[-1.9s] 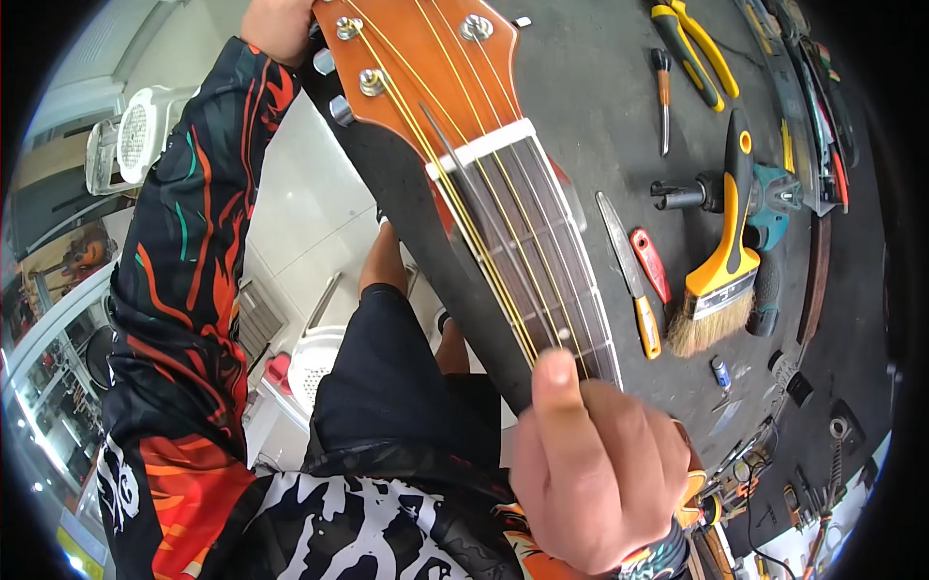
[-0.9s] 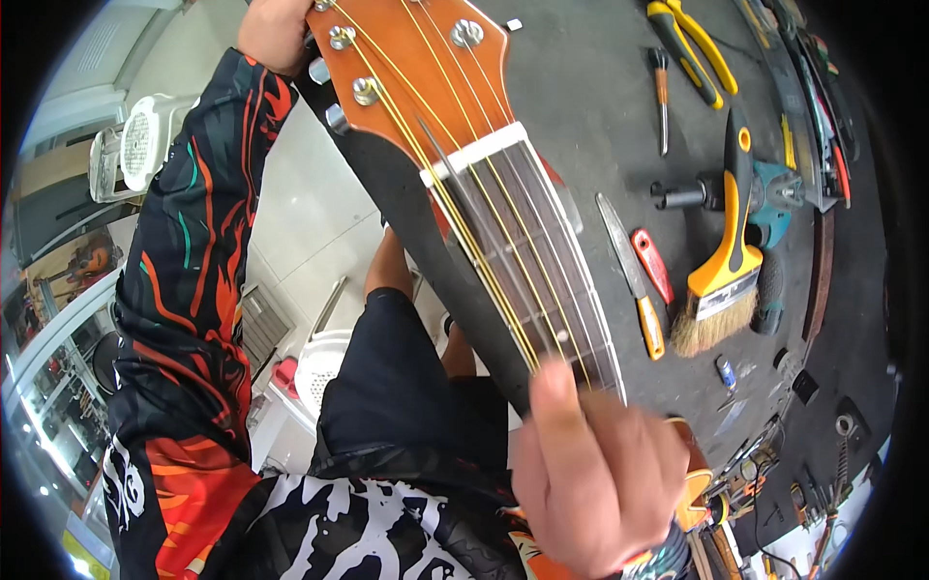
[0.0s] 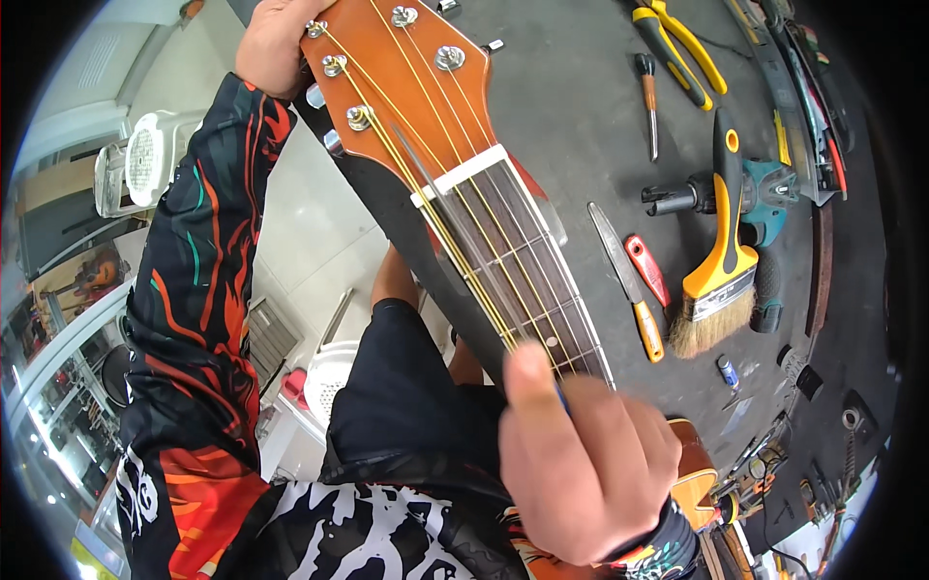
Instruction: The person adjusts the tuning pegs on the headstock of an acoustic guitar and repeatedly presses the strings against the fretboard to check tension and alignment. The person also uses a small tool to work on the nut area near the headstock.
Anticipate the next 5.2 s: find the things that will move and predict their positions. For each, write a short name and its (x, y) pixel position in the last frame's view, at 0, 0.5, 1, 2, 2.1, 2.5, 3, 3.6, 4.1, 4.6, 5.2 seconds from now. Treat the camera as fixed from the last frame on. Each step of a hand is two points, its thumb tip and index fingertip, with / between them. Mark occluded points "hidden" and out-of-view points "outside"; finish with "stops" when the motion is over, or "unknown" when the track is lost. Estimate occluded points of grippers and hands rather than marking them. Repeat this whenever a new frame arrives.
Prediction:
blue-handled nut file: (491, 281) (489, 285) (711, 383) (630, 315) (630, 315) (630, 315) (630, 315) hidden hidden hidden hidden
left hand: outside outside outside (356, 339)/(351, 331) (352, 333)/(348, 325) (341, 309)/(340, 302) (296, 118)/(307, 119) (420, 139)/(433, 137) (439, 154)/(447, 149) (456, 152)/(480, 145) (428, 126)/(432, 105)
right hand: (553, 381)/(529, 340) (546, 390)/(525, 334) (688, 424)/(728, 396) (671, 417)/(691, 397) (667, 422)/(688, 402) (651, 460)/(677, 447) (518, 390)/(543, 370) (510, 298)/(519, 279) (508, 296)/(523, 275) (503, 285)/(539, 243) (542, 331)/(576, 306)

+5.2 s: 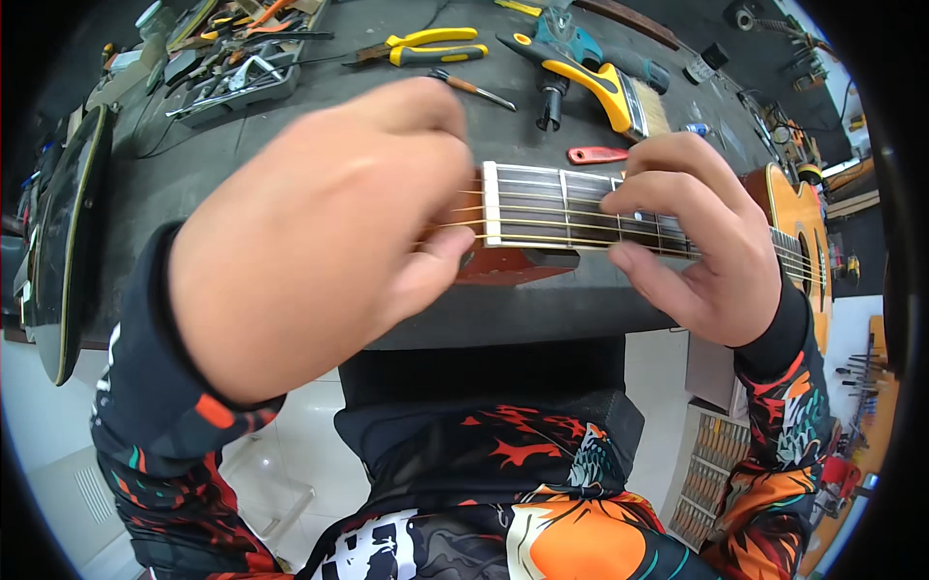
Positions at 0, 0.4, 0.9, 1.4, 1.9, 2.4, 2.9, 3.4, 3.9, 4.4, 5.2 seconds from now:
left hand: (422, 236)/(414, 213) (474, 251)/(503, 162) (519, 253)/(596, 202) (533, 231)/(602, 199) (558, 225)/(624, 202) (574, 221)/(648, 181) (577, 224)/(634, 205) (574, 216)/(624, 205) (564, 207)/(641, 176) (545, 214)/(610, 191) (559, 208)/(626, 190)
right hand: (625, 249)/(618, 201) (685, 268)/(684, 221) (696, 259)/(689, 226) (708, 258)/(698, 225) (712, 257)/(703, 224) (722, 247)/(713, 220) (718, 240)/(711, 216) (714, 240)/(709, 215) (712, 242)/(708, 220) (708, 245)/(703, 225) (708, 249)/(704, 225)

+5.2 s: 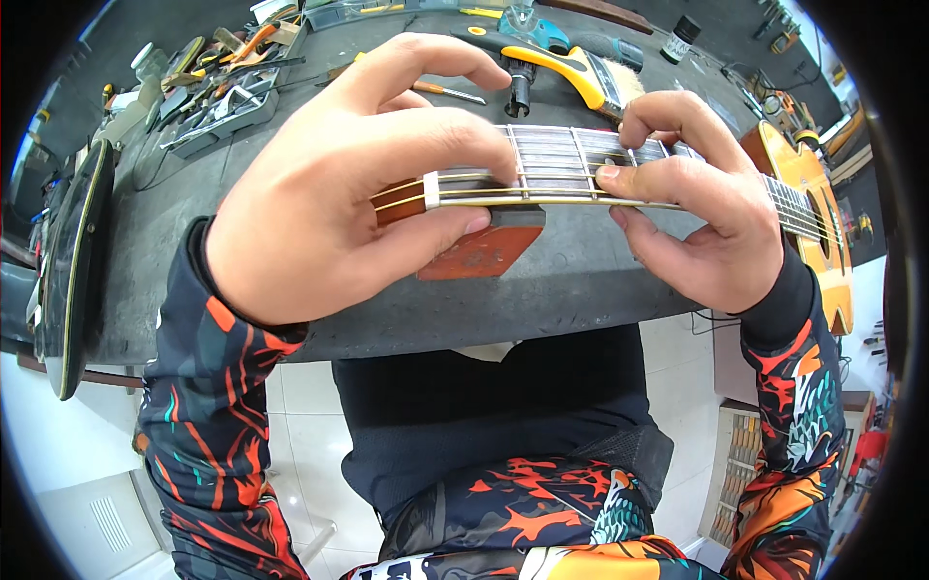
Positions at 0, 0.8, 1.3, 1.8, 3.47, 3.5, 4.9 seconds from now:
left hand: (452, 196)/(504, 163) (411, 267)/(452, 219) (409, 241)/(468, 202) (390, 222)/(456, 192) (407, 210)/(465, 161) (405, 210)/(463, 161) (403, 217)/(452, 193)
right hand: (642, 216)/(618, 186) (638, 240)/(578, 210) (645, 236)/(582, 211) (647, 222)/(595, 213) (631, 209)/(590, 212) (631, 209)/(591, 212) (624, 205)/(585, 215)

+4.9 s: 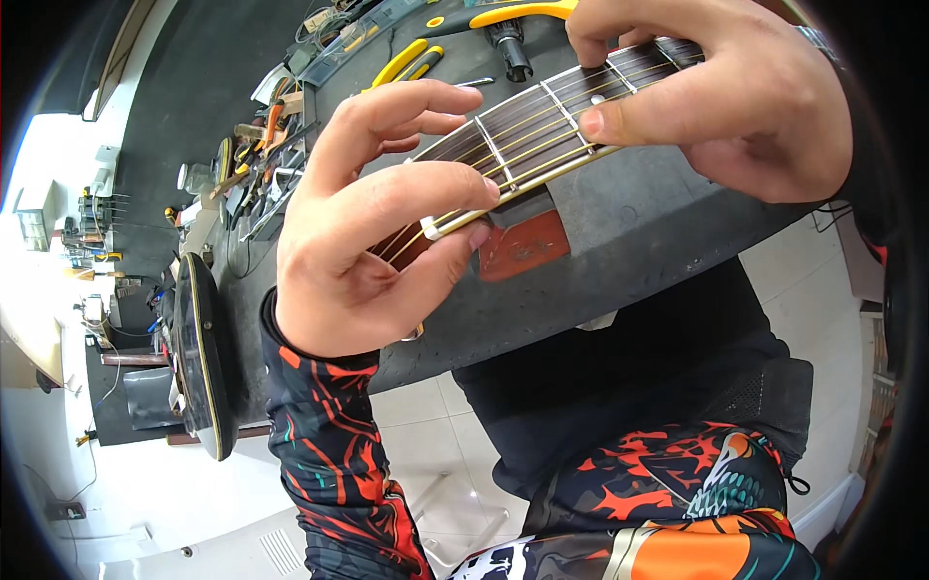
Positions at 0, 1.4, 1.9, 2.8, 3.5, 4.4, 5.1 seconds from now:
left hand: (462, 224)/(482, 189) (438, 245)/(463, 210) (423, 253)/(444, 217) (439, 230)/(475, 191) (423, 248)/(535, 168) (561, 251)/(630, 132) (779, 180)/(808, 94)

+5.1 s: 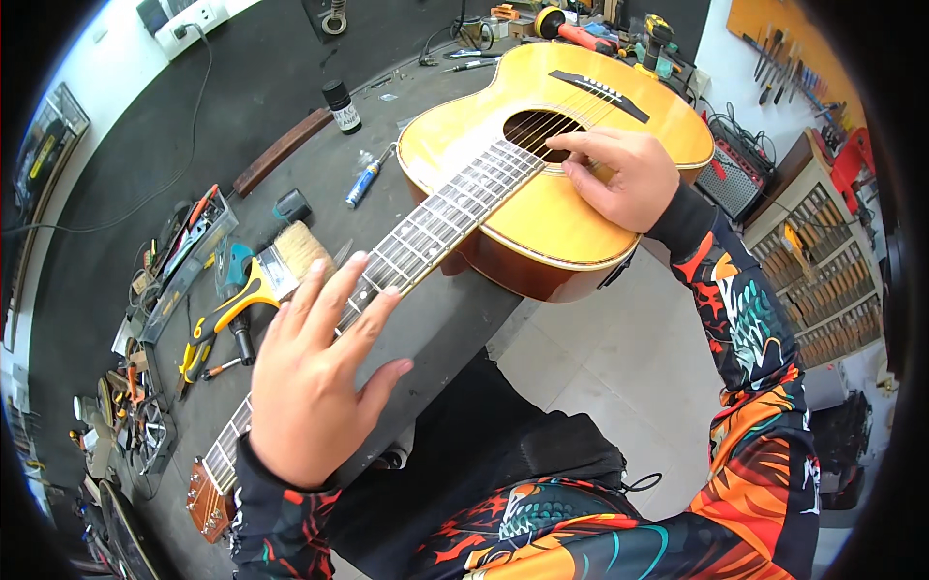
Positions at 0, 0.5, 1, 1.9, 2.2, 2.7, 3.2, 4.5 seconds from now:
left hand: (392, 368)/(390, 296) (444, 306)/(453, 237) (364, 379)/(365, 319) (305, 503)/(252, 480) (324, 485)/(288, 446) (347, 471)/(281, 437) (397, 428)/(338, 380) (334, 481)/(272, 447)
right hand: (577, 168)/(555, 146) (572, 173)/(547, 147) (561, 173)/(541, 151) (588, 153)/(569, 134) (592, 153)/(572, 134) (592, 154)/(567, 121) (581, 162)/(556, 135) (594, 158)/(570, 132)

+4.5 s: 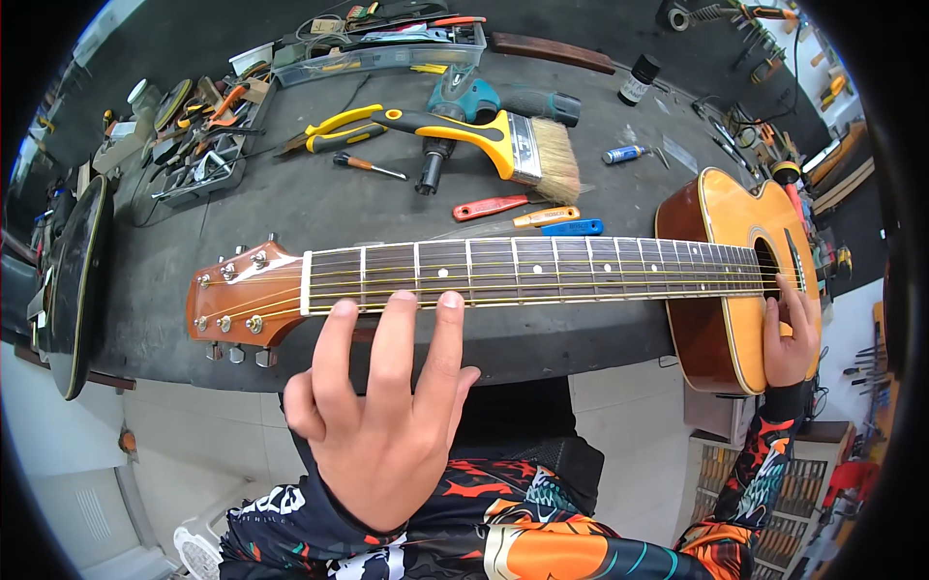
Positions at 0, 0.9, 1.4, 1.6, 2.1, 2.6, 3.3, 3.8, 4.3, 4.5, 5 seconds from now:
left hand: (446, 380)/(448, 307) (440, 398)/(469, 349) (475, 366)/(539, 313) (491, 351)/(509, 300) (508, 370)/(519, 326) (509, 398)/(522, 355) (504, 402)/(523, 356) (484, 425)/(516, 389) (254, 378)/(241, 356) (274, 383)/(266, 358) (258, 385)/(252, 367)
right hand: (774, 305)/(779, 277) (778, 291)/(780, 272) (651, 278)/(630, 253) (577, 279)/(541, 255) (480, 279)/(410, 280) (473, 308)/(388, 310) (443, 308)/(355, 317) (389, 330)/(327, 333) (505, 218)/(499, 198) (524, 180)/(525, 167) (509, 245)/(505, 234)

